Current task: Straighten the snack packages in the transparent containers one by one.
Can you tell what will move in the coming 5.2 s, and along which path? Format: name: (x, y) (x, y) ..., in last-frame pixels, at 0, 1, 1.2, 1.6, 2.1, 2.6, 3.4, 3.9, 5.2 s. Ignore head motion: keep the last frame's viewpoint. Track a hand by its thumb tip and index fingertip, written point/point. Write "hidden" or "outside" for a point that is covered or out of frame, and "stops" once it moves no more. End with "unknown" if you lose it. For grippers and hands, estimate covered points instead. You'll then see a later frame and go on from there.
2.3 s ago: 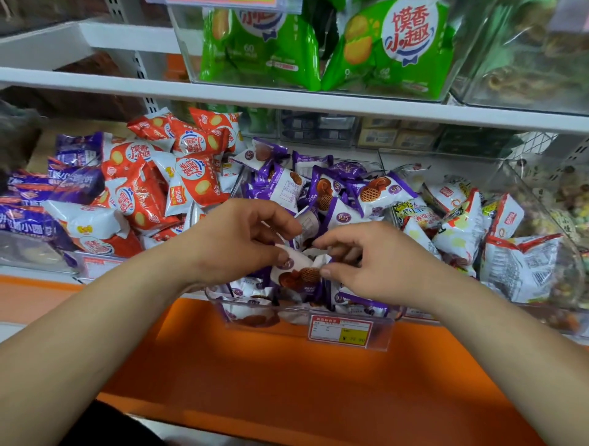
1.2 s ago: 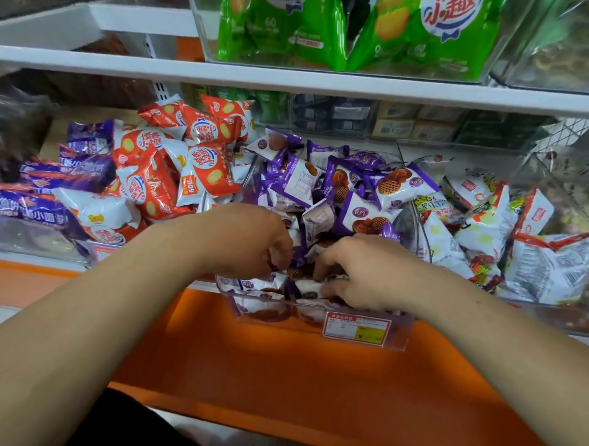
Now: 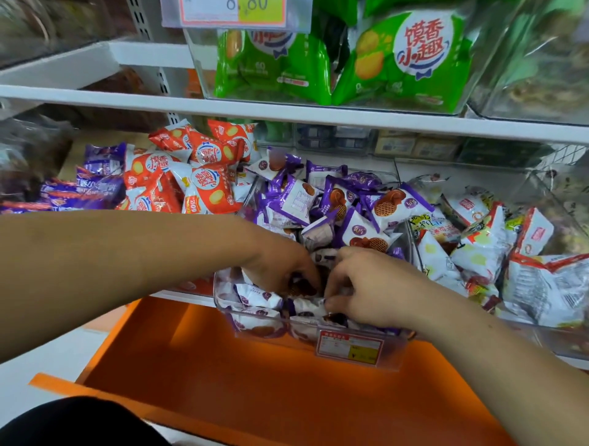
purple and white cookie packet: (308, 305) (312, 300) (321, 298) (309, 308) stops
purple and white cookie packet: hidden hidden (285, 289) (275, 283) (267, 283) (295, 261) (302, 264) (314, 262) (310, 290)
left hand: (288, 285)/(320, 295) (285, 288)/(309, 281) (283, 289)/(306, 278) (278, 277)/(295, 270) (278, 278)/(312, 248) (278, 260)/(309, 237) (290, 283)/(296, 251) (310, 265)/(316, 226) (299, 282)/(319, 279)
right hand: (319, 304)/(325, 295) (319, 288)/(324, 294) (330, 282)/(334, 292) (313, 299)/(323, 292) (346, 286)/(316, 257) (331, 287)/(312, 266) (321, 254)/(319, 261) (323, 254)/(326, 248) (322, 307)/(324, 306)

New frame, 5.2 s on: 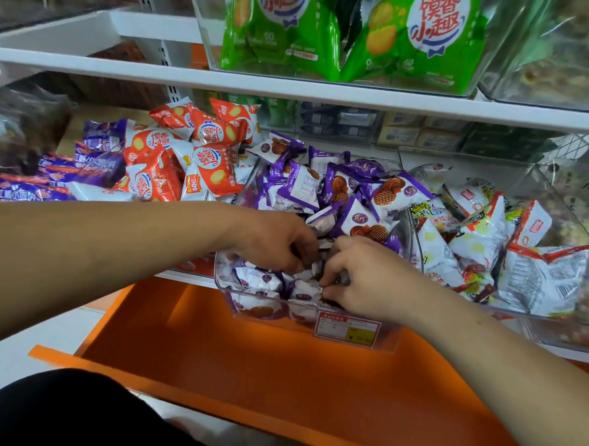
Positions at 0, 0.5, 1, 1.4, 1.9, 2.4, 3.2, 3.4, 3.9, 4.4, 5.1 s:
purple and white cookie packet: hidden hidden (252, 255) (242, 253) (231, 249) (216, 239) (241, 219) (240, 220) (235, 226) (251, 250) (252, 255)
left hand: (298, 264)/(318, 262) (289, 254)/(321, 255) (255, 266)/(277, 258) (258, 249)/(275, 243) (250, 241)/(267, 232) (243, 207)/(267, 212) (272, 220)/(283, 195) (276, 234)/(289, 199) (257, 233)/(261, 217) (264, 250)/(268, 242) (250, 238)/(275, 244)
right hand: (320, 289)/(322, 288) (323, 279)/(308, 269) (299, 279)/(278, 280) (325, 269)/(293, 276) (297, 288)/(294, 285) (241, 235)/(252, 233) (283, 231)/(291, 195) (280, 227)/(286, 202) (267, 256)/(297, 280) (278, 275)/(278, 278) (301, 241)/(284, 232)

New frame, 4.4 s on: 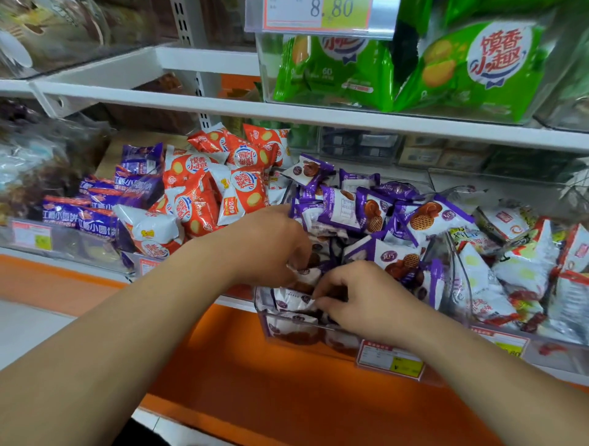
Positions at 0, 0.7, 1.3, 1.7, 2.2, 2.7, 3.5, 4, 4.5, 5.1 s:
purple and white cookie packet: (306, 277) (304, 282) (305, 294) stops
purple and white cookie packet: hidden hidden hidden (316, 245) (348, 240) (364, 260) hidden hidden hidden hidden
purple and white cookie packet: hidden hidden hidden hidden hidden hidden hidden (309, 285) (305, 263) (295, 284)
left hand: (301, 274)/(303, 265) (286, 261)/(309, 267) (277, 267)/(307, 279) (281, 269)/(308, 282) (300, 256)/(308, 262) (340, 257)/(342, 222) (319, 240)/(343, 226) (304, 283)/(303, 273) (286, 244)/(305, 242) (294, 250)/(312, 248)
right hand: (315, 299)/(315, 303) (337, 264)/(320, 255) (319, 270)/(301, 253) (327, 243)/(313, 227) (349, 239)/(358, 233) (364, 265)/(371, 249) (344, 268)/(329, 240) (309, 303)/(301, 275) (314, 251)/(312, 251) (314, 279)/(303, 275)

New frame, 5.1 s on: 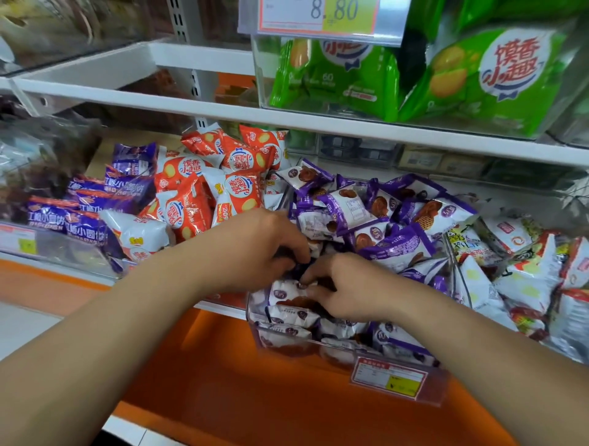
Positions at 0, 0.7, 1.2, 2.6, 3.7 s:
purple and white cookie packet: (291, 293) (287, 298) (291, 298) (305, 299) (307, 293)
left hand: (290, 260)/(308, 258) (273, 274)/(295, 287) (270, 275)/(302, 283) (308, 301)/(305, 284) (303, 280)/(301, 274)
right hand: (310, 289)/(298, 284) (321, 285)/(290, 277) (311, 300)/(297, 278) (316, 311)/(308, 277) (325, 275)/(321, 276)

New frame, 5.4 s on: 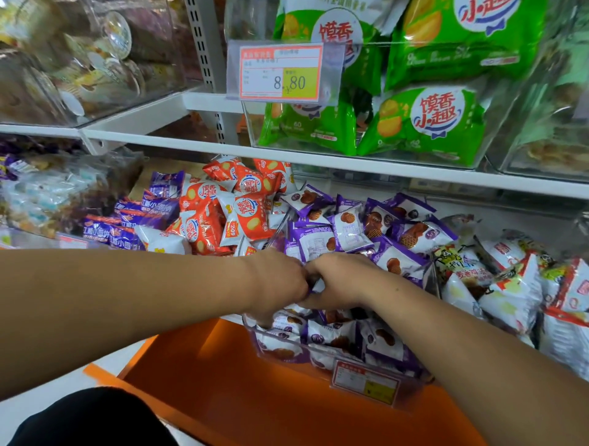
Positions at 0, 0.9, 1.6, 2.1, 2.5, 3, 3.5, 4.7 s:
purple and white cookie packet: hidden hidden (307, 288) (309, 279) (305, 278) (306, 271) (303, 286) (303, 298)
left hand: (269, 318)/(287, 297) (276, 283)/(281, 293) (282, 280)/(294, 285) (297, 273)/(325, 242) (285, 251)/(310, 240) (293, 280)/(310, 241) (300, 284)/(323, 271) (297, 284)/(306, 295)
right hand: (299, 301)/(309, 291) (295, 304)/(296, 290) (311, 288)/(299, 284) (319, 262)/(313, 264) (309, 277)/(302, 255) (318, 275)/(324, 265) (331, 292)/(322, 271) (331, 300)/(322, 290)

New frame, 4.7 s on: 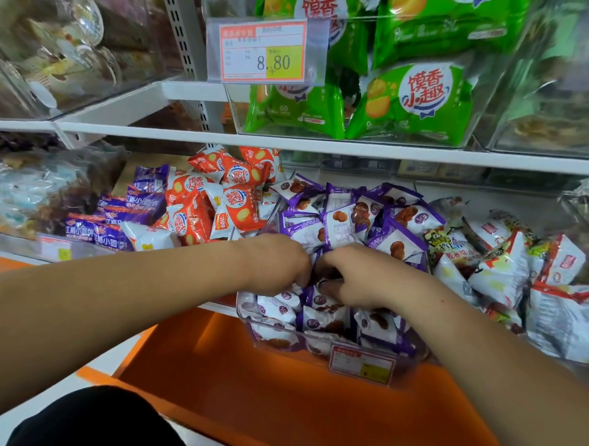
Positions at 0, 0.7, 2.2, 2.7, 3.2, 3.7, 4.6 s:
purple and white cookie packet: (297, 287) (286, 279) (286, 279) hidden hidden hidden hidden
purple and white cookie packet: (322, 296) hidden (331, 304) (331, 304) (337, 315) (332, 313) (334, 311)
purple and white cookie packet: hidden hidden (348, 268) (345, 264) (346, 254) (349, 267) (331, 273)
left hand: (290, 274)/(300, 284) (277, 240)/(293, 238) (309, 260)/(314, 242) (297, 304)/(292, 287) (322, 311)/(332, 302) (325, 294)/(337, 287) (307, 312)/(333, 309)
right hand: (325, 288)/(316, 278) (304, 279)/(285, 267) (353, 275)/(351, 257) (347, 273)/(354, 261) (354, 269)/(353, 258) (350, 271)/(363, 264) (338, 268)/(340, 262)

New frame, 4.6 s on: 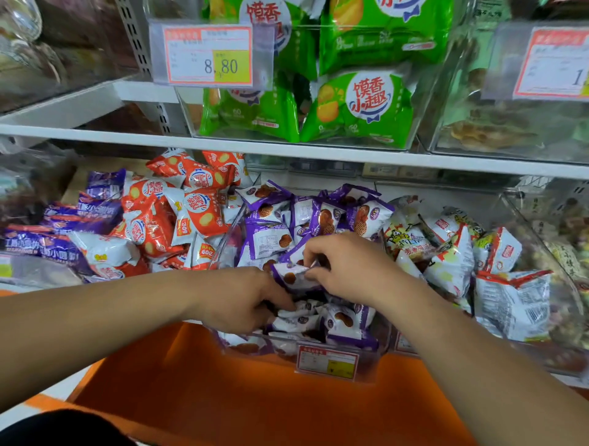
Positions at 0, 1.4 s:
purple and white cookie packet: (295, 274) (285, 261)
left hand: (273, 314)/(300, 309) (286, 263)/(291, 226)
right hand: (302, 268)/(305, 262) (299, 264)/(294, 238)

